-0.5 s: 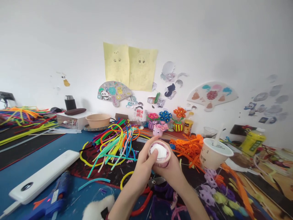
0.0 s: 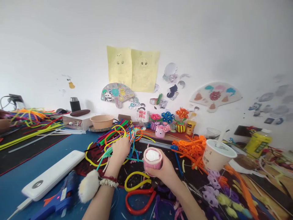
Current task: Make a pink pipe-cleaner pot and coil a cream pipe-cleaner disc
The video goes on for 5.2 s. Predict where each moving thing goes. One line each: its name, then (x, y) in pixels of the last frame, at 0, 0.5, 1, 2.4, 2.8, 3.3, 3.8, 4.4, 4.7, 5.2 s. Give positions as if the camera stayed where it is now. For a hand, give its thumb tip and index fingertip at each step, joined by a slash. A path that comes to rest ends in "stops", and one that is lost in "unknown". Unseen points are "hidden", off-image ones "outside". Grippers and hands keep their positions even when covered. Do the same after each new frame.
pink pipe-cleaner pot with white filling: (152, 161) (150, 165) (151, 165) (149, 168) stops
short pink pipe cleaner: hidden (136, 128) (149, 135) (149, 145) stops
left hand: (132, 144)/(129, 140) (135, 136)/(136, 142) (147, 143)/(147, 150) (150, 152)/(146, 156) stops
right hand: (146, 169)/(149, 151) (145, 171)/(150, 148) (154, 168)/(156, 150) (146, 175)/(147, 154) (147, 174)/(148, 154) (147, 173)/(148, 153) (149, 174)/(149, 153) (148, 173)/(148, 157) (149, 172)/(149, 157) (147, 174)/(151, 153)

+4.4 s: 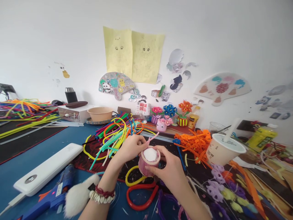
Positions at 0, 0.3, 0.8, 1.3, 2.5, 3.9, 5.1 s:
pink pipe-cleaner pot with white filling: (149, 161) (149, 162) (150, 161) (149, 161) (149, 161) (149, 163) (145, 173)
short pink pipe cleaner: (151, 139) (151, 140) (151, 140) (151, 140) (153, 139) (150, 127) (149, 129)
left hand: (152, 145)/(147, 150) (151, 145)/(148, 150) (152, 146)/(147, 151) (151, 145)/(147, 150) (151, 143)/(148, 149) (149, 133)/(148, 139) (151, 134)/(149, 141)
right hand: (150, 168)/(150, 151) (151, 167)/(151, 151) (149, 169)/(153, 147) (150, 168)/(152, 151) (147, 173)/(148, 151) (149, 176)/(148, 152) (148, 161)/(143, 155)

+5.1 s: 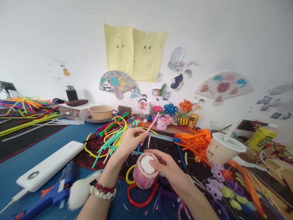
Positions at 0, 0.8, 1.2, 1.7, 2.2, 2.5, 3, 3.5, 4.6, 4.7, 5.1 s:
short pink pipe cleaner: (150, 127) (150, 132) (152, 137) (157, 140) (159, 140) (159, 141) (159, 141) (156, 138) (157, 133) (158, 133) (164, 142)
left hand: (152, 133)/(150, 139) (159, 135)/(157, 140) (148, 126)/(148, 132) (159, 135)/(160, 143) (157, 134)/(158, 139) (157, 133)/(158, 138) (159, 135)/(158, 141) (151, 128)/(151, 135) (144, 124)/(143, 128) (144, 125)/(143, 129) (152, 130)/(151, 135)
right hand: (148, 159)/(144, 152) (162, 147)/(159, 151) (160, 148)/(158, 151) (164, 146)/(159, 149) (166, 145)/(160, 149) (167, 145)/(160, 148) (165, 147)/(160, 150) (168, 145)/(162, 149) (172, 140)/(167, 146) (170, 141)/(166, 145) (169, 143)/(177, 134)

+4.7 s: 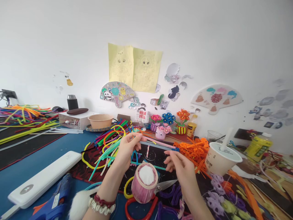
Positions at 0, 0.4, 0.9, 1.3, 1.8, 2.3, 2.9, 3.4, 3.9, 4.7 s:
short pink pipe cleaner: (157, 142) (163, 152) (160, 150) (161, 150) (161, 149) (160, 147) (159, 153) (158, 149) (158, 149) (157, 143)
left hand: (144, 134)/(142, 138) (152, 140)/(150, 145) (156, 146)/(153, 149) (157, 146)/(153, 150) (156, 145)/(152, 149) (152, 142)/(149, 145) (159, 150)/(155, 153) (152, 144)/(149, 147) (147, 147)/(148, 150) (112, 145)/(107, 143)
right hand: (169, 151)/(165, 155) (168, 153)/(175, 143) (168, 155)/(165, 156) (171, 154)/(167, 155) (173, 154)/(170, 156) (174, 153)/(173, 156) (164, 156)/(163, 159) (168, 154)/(166, 160) (171, 155)/(169, 159) (170, 157)/(166, 156)

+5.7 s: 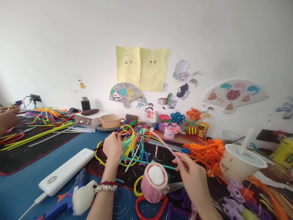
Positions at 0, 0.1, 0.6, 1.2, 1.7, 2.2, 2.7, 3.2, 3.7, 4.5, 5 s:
short pink pipe cleaner: (163, 142) (163, 142) (163, 143) (163, 143) (164, 143) (161, 144) (156, 147) (155, 148) (158, 151) (165, 165) hidden
long pink pipe cleaner: hidden hidden (120, 131) (116, 125) (138, 188) (141, 176) (153, 149) (154, 151) (151, 160) (152, 170) (165, 163)
left hand: (118, 134)/(119, 137) (117, 134)/(118, 137) (112, 131)/(114, 134) (97, 124)/(100, 126) (138, 127)/(135, 132) (135, 130)/(133, 133) (124, 132)/(127, 131) (125, 131)/(127, 131) (134, 131)/(133, 133) (139, 130)/(138, 133) (156, 136)/(156, 141)
right hand: (177, 158)/(172, 156) (177, 158)/(172, 156) (176, 157)/(172, 156) (177, 158)/(172, 157) (178, 156)/(173, 156) (175, 157)/(171, 158) (173, 160)/(167, 160) (174, 159)/(168, 160) (179, 157)/(174, 158) (176, 159)/(172, 156) (164, 166)/(161, 166)

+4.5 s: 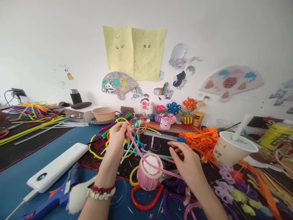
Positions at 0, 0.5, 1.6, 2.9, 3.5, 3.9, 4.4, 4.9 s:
long pink pipe cleaner: (146, 161) (160, 154) (157, 187) (169, 141) (163, 164) stops
left hand: (132, 122)/(132, 125) (150, 127)/(150, 132) (157, 129)/(153, 139) (122, 126)/(125, 128) (109, 162)/(108, 161) (102, 153)/(102, 157) (118, 140)/(117, 145) (121, 151)/(119, 153)
right hand: (171, 149)/(167, 146) (159, 157)/(156, 157) (157, 138)/(152, 149) (168, 132)/(166, 139) (141, 136)/(141, 135) (151, 134)/(148, 132) (149, 140)/(141, 141) (156, 141)/(152, 143)

